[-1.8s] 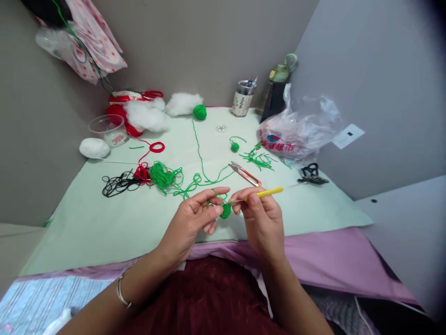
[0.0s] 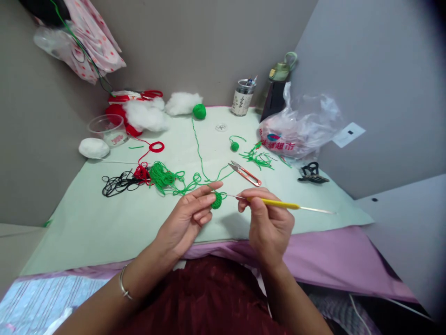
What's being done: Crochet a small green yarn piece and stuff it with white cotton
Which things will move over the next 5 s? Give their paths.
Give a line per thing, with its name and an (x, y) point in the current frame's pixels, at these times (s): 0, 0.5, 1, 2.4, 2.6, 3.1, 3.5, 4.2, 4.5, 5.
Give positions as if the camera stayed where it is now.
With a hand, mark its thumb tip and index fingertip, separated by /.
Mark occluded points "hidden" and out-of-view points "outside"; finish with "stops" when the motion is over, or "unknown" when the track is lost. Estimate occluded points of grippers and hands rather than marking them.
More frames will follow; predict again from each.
yellow-handled crochet hook: (280, 204) (269, 191) (273, 224) (250, 249) (256, 247) (260, 240) (258, 237) (273, 207) (271, 200) (281, 200)
small green crochet piece: (216, 200) (222, 208) (222, 205) (217, 200) (216, 198) (217, 198) (223, 207) (223, 211) (224, 209) (219, 203)
left hand: (224, 199)/(225, 186) (226, 207)/(227, 187) (228, 207)/(224, 187) (220, 202)/(219, 187) (219, 199)/(215, 181) (222, 201)/(220, 186) (228, 201)/(229, 184) (230, 205)/(230, 184) (232, 207)/(229, 185) (227, 196)/(226, 182)
right hand: (247, 199)/(236, 197) (249, 193)/(236, 199) (241, 207)/(231, 205) (227, 218)/(217, 212) (229, 216)/(217, 212) (231, 213)/(221, 206) (232, 212)/(225, 204) (246, 200)/(236, 203) (246, 199)/(235, 201) (247, 197)/(236, 196)

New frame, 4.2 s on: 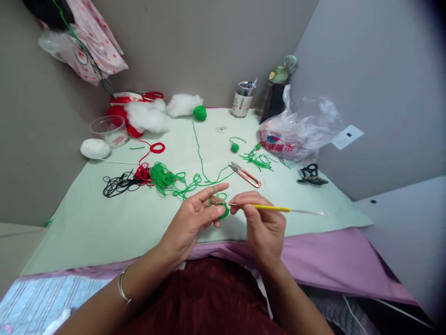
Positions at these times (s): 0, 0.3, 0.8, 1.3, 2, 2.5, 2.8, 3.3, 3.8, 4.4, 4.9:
yellow-handled crochet hook: (272, 208) (270, 201) (280, 201) (263, 200) (268, 198) (275, 197) (272, 232) (272, 208) (272, 204) (278, 205) (287, 215)
left hand: (230, 206)/(230, 185) (232, 208)/(230, 186) (227, 197)/(226, 183) (230, 202)/(227, 183) (232, 211)/(232, 189) (227, 211)/(230, 191) (228, 210)/(227, 186) (233, 206)/(230, 185) (230, 205)/(232, 189) (224, 208)/(228, 192) (227, 203)/(228, 187)
right hand: (246, 201)/(236, 204) (245, 199)/(235, 202) (247, 198)/(236, 197) (240, 196)/(230, 198) (243, 197)/(236, 198) (253, 199)/(242, 203) (239, 216)/(227, 211) (243, 201)/(233, 199) (248, 199)/(237, 200) (251, 202)/(238, 203) (250, 206)/(238, 204)

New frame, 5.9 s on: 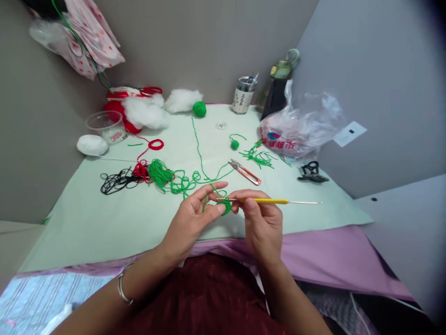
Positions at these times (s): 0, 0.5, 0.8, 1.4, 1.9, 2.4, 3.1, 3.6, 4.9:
yellow-handled crochet hook: (270, 201) (270, 190) (275, 198) (279, 208) (280, 201) (281, 207) (275, 207) (279, 217) (266, 228)
right hand: (245, 197)/(235, 197) (256, 191)/(246, 198) (249, 196)/(239, 197) (249, 203)/(237, 204) (252, 199)/(241, 201) (247, 201)/(238, 198) (245, 205)/(233, 204) (246, 210)/(236, 207) (239, 207)/(230, 201)

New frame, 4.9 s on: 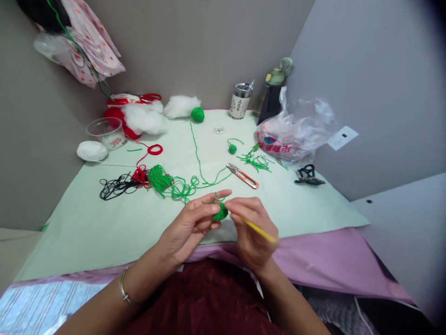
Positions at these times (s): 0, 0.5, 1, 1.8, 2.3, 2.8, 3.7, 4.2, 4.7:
yellow-handled crochet hook: (262, 233) (278, 195) (291, 202) (280, 194) (274, 205) (267, 196) (273, 207) (274, 216) (263, 194)
small green crochet piece: hidden (248, 219) (272, 225) (240, 225) (231, 220) (204, 214) (211, 212) (205, 204) (210, 211)
right hand: (236, 212)/(227, 206) (268, 197)/(254, 205) (276, 202)/(261, 211) (261, 197)/(245, 207) (243, 199)/(230, 200) (247, 196)/(229, 204) (244, 204)/(229, 206) (237, 206)/(225, 204) (243, 195)/(228, 202)

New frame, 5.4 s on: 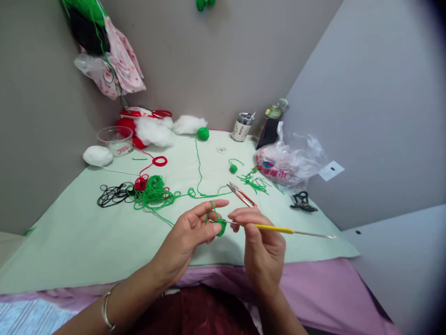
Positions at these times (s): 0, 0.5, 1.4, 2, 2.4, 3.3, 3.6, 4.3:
yellow-handled crochet hook: (275, 229) (270, 224) (268, 218) (276, 230) (282, 251) (247, 268) (285, 233) (264, 262)
left hand: (226, 222)/(227, 201) (226, 225)/(230, 208) (222, 222)/(231, 207) (222, 226)/(228, 211) (223, 221)/(225, 203) stops
right hand: (245, 222)/(233, 222) (247, 219)/(236, 223) (251, 216)/(239, 219) (249, 225)/(235, 226) (246, 232)/(234, 228) (228, 238)/(219, 230) (253, 225)/(240, 224) (234, 236)/(223, 229)

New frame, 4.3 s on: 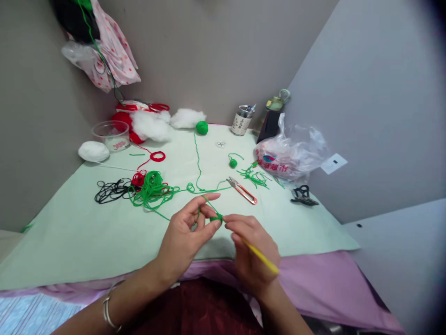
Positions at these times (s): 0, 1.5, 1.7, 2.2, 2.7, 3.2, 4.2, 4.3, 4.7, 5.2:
yellow-handled crochet hook: (263, 258) (270, 213) (270, 241) (266, 229) (274, 219) (267, 211) (252, 255) (240, 263) (266, 222) (266, 237)
small green crochet piece: (216, 220) (219, 227) (215, 223) (222, 228) (216, 223) (218, 228) (216, 219) (215, 227) (222, 226) (214, 223)
left hand: (225, 219)/(220, 196) (221, 223)/(227, 207) (223, 223)/(224, 205) (226, 223)/(229, 204) (222, 218)/(227, 204) (225, 226)/(229, 205) (224, 218)/(224, 198) (222, 214)/(227, 202) (224, 222)/(230, 206) (224, 226)/(226, 205)
right hand: (232, 232)/(220, 225) (252, 213)/(237, 218) (238, 229)/(225, 224) (242, 220)/(231, 220) (248, 216)/(237, 216) (249, 211)/(236, 218) (227, 228)/(216, 221) (228, 230)/(218, 221) (240, 215)/(230, 215) (236, 228)/(224, 224)

